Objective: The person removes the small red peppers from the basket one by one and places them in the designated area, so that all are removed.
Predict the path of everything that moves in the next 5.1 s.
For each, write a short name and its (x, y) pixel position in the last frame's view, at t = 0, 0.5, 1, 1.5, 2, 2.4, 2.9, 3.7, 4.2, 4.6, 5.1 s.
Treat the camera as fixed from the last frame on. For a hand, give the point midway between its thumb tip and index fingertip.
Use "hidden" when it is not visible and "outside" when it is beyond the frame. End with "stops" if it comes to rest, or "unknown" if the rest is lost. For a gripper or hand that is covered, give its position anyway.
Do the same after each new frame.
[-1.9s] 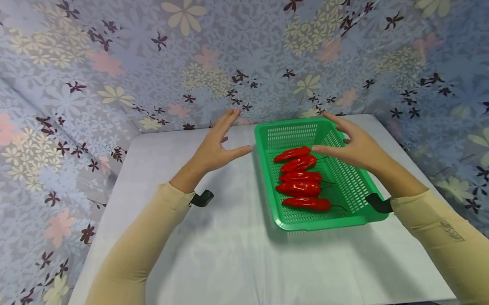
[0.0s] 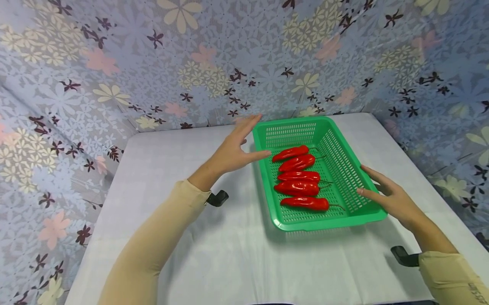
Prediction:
red chili pepper: (292, 152) (292, 152) (292, 152) (292, 152) (292, 152) (299, 150) (298, 147) (298, 144) (300, 133) (299, 121) (271, 110)
left hand: (272, 132) (295, 131) (300, 128) (303, 126) (298, 136) (297, 142) (299, 142) (299, 141) (300, 134) (297, 126) (272, 116)

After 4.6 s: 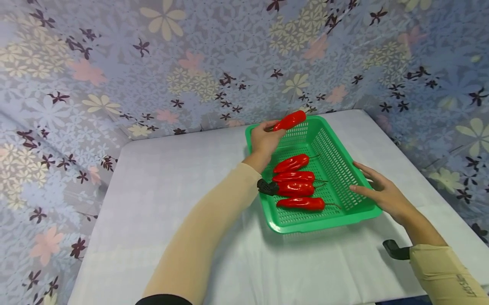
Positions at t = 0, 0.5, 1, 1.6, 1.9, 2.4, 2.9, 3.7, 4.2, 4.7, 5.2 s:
red chili pepper: (289, 122) (260, 112) (207, 129) (170, 156) (175, 161) stops
left hand: (288, 127) (262, 118) (212, 134) (178, 161) (182, 165) (182, 164) (179, 163) (191, 139) (216, 131) (247, 131) (278, 141)

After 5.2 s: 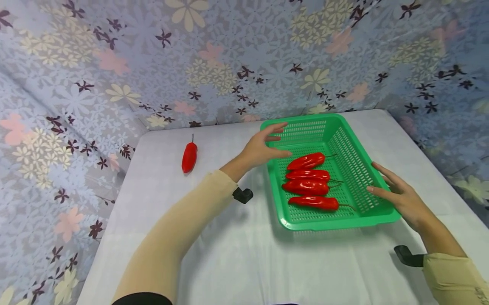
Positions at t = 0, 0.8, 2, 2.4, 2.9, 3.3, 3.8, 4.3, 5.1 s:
red chili pepper: (307, 162) (307, 162) (312, 161) (312, 159) (313, 157) (312, 154) (312, 143) (290, 115) (231, 127)
left hand: (295, 138) (318, 143) (313, 151) (313, 154) (316, 153) (315, 153) (313, 145) (292, 119) (235, 132)

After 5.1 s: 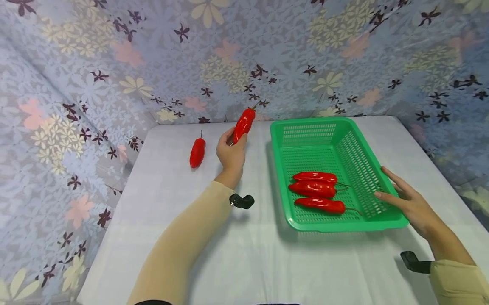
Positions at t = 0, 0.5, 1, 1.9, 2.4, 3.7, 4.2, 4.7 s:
red chili pepper: (243, 125) (215, 144) (212, 150) (211, 154) stops
left hand: (246, 131) (220, 147) (217, 152) (224, 136) (246, 131) (328, 153) (334, 151) (334, 152)

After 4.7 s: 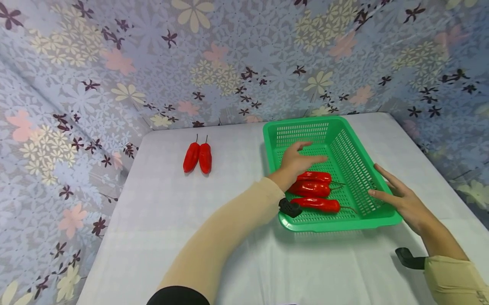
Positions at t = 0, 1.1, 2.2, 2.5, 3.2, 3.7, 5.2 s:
red chili pepper: (313, 176) (319, 175) (322, 145) (321, 140) (289, 126) (256, 125) (208, 153)
left hand: (326, 150) (323, 167) (325, 150) (323, 146) (296, 134) (267, 133) (224, 155)

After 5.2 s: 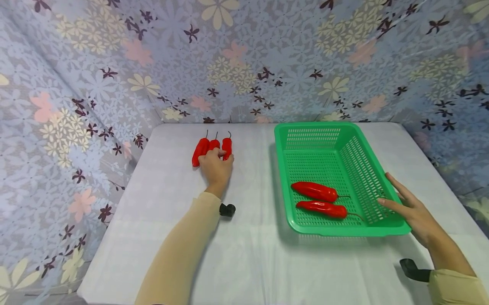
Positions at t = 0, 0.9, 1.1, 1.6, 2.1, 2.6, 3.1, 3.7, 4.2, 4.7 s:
red chili pepper: (227, 149) (251, 152) stops
left hand: (235, 153) (236, 142) (237, 141) (244, 139) (262, 138) (283, 146) (310, 154) (334, 158) (337, 164) (335, 177)

